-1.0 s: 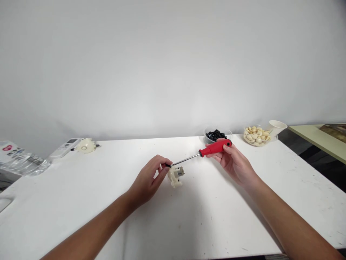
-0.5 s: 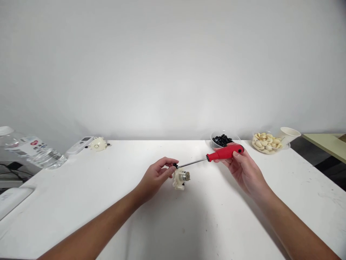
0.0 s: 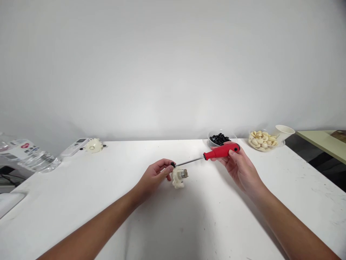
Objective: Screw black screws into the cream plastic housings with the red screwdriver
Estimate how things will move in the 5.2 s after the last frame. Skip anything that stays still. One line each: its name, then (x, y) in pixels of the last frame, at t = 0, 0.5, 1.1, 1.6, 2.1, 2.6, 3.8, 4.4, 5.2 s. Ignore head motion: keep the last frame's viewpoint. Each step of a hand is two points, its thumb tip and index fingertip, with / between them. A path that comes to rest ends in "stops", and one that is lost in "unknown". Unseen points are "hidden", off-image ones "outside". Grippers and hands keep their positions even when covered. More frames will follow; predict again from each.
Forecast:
red screwdriver: (212, 154) (210, 154) (211, 159) (210, 158) (210, 159) (211, 161) (205, 160) (199, 163) (198, 168)
cream plastic housing: (179, 178) (178, 175) (179, 177) (177, 177) (177, 178) (177, 184) (170, 169) (164, 169) (162, 172)
black screw: (173, 165) (172, 164) (172, 165) (171, 165) (173, 165) (174, 170) (166, 159) (160, 157) (161, 159)
left hand: (173, 166)/(175, 168) (172, 165)/(172, 168) (173, 166)/(173, 169) (173, 166)/(173, 169) (174, 166)/(173, 170) (176, 170)/(176, 174) (168, 160)/(173, 158) (170, 165)/(172, 158) (165, 172)/(168, 171)
right hand: (229, 149)/(226, 145) (227, 151)/(223, 148) (228, 150)/(228, 160) (225, 150)/(227, 158) (227, 151)/(228, 160) (227, 148)/(230, 162) (215, 161)/(214, 157) (211, 164)/(209, 165) (207, 163)/(216, 176)

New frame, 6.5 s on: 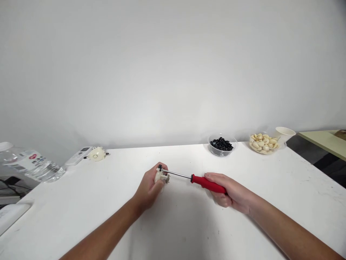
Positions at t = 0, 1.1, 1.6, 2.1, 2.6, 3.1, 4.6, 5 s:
left hand: (163, 180)/(166, 176) (163, 178)/(166, 177) (166, 177)/(168, 178) (165, 176)/(168, 176) (164, 180)/(167, 178) (165, 178)/(168, 177) (166, 187)/(169, 182) (167, 177)/(167, 168)
right hand: (204, 174)/(205, 186) (200, 181)/(196, 184) (200, 186)/(196, 177) (199, 188)/(198, 182) (201, 178)/(200, 184) (203, 186)/(200, 178) (201, 182)/(202, 187) (202, 181)/(204, 185)

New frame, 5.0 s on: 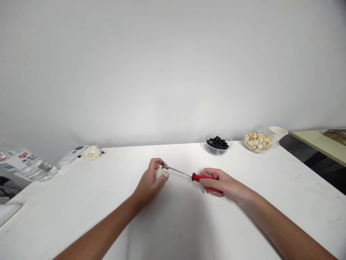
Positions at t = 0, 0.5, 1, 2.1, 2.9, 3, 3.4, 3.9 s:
red screwdriver: (198, 178) (205, 167) stops
cream plastic housing: (162, 173) (181, 186) (189, 179) (189, 181) (192, 181) (193, 178) (192, 178) (194, 171)
black screw: (162, 165) (191, 181) hidden hidden hidden hidden hidden hidden
left hand: (164, 176)/(165, 167) (181, 187)/(190, 180) (193, 184)/(201, 177) (188, 185)/(196, 179) (197, 190)/(197, 171) (198, 188)/(198, 172) (190, 174)/(183, 190) (193, 179)/(192, 172)
right hand: (200, 180)/(201, 184) (202, 170)/(204, 173) (200, 179)/(210, 185) (200, 178)/(209, 189) (204, 173)/(210, 186) (206, 171)/(211, 184) (202, 176)/(210, 185) (205, 167)/(211, 185)

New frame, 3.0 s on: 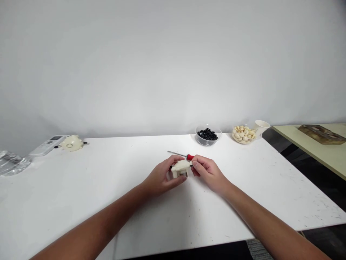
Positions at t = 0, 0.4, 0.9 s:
left hand: (185, 178)/(186, 162) (178, 164)/(171, 180) (181, 169)/(180, 163)

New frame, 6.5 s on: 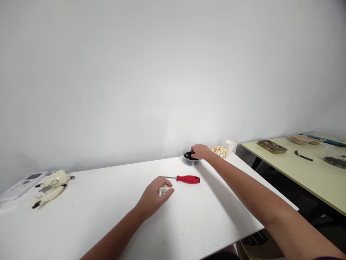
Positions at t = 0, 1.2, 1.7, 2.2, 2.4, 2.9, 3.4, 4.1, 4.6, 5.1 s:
red screwdriver: (182, 178) (182, 178) (182, 178) (183, 179) (191, 165) (202, 149) (212, 149) (192, 164) stops
cream plastic housing: (164, 190) (162, 192) (162, 196) (163, 195) (164, 195) (168, 192) (172, 187) stops
left hand: (172, 188)/(171, 189) (172, 189)/(171, 191) (170, 186)/(173, 182) (167, 182)/(172, 186) (165, 181)/(171, 188) (164, 179)/(171, 187) (165, 178)/(172, 187) (164, 177)/(166, 178) (165, 182)/(168, 179) (165, 179)/(167, 178)
right hand: (191, 154)/(193, 153) (189, 159)/(193, 160) (184, 159)/(185, 161) (190, 183)/(190, 177) (199, 170)/(199, 163) (204, 145)/(205, 146) (221, 143)/(219, 149) (199, 153)/(196, 161) stops

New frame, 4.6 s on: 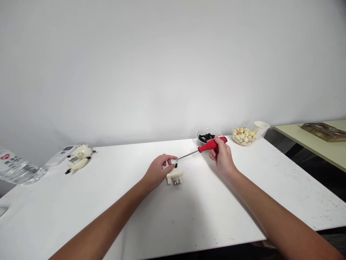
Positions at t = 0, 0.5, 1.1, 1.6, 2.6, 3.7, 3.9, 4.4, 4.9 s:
red screwdriver: (204, 147) (206, 146) (206, 148) (205, 147) (199, 149) (199, 149) (200, 149) (199, 149) (196, 150)
black screw: (176, 165) (174, 161) (174, 160) (175, 161) (168, 156) hidden hidden hidden hidden
left hand: (174, 164)/(178, 160) (174, 161)/(177, 160) (172, 159)/(173, 159) (174, 160)/(175, 160) (167, 153)/(169, 151) stops
right hand: (216, 136)/(210, 145) (217, 135)/(213, 145) (216, 136)/(213, 146) (215, 136)/(209, 145) (210, 144)/(203, 146) (211, 145)/(204, 145) (212, 145)/(205, 145) (211, 145)/(204, 145) (206, 151)/(203, 146)

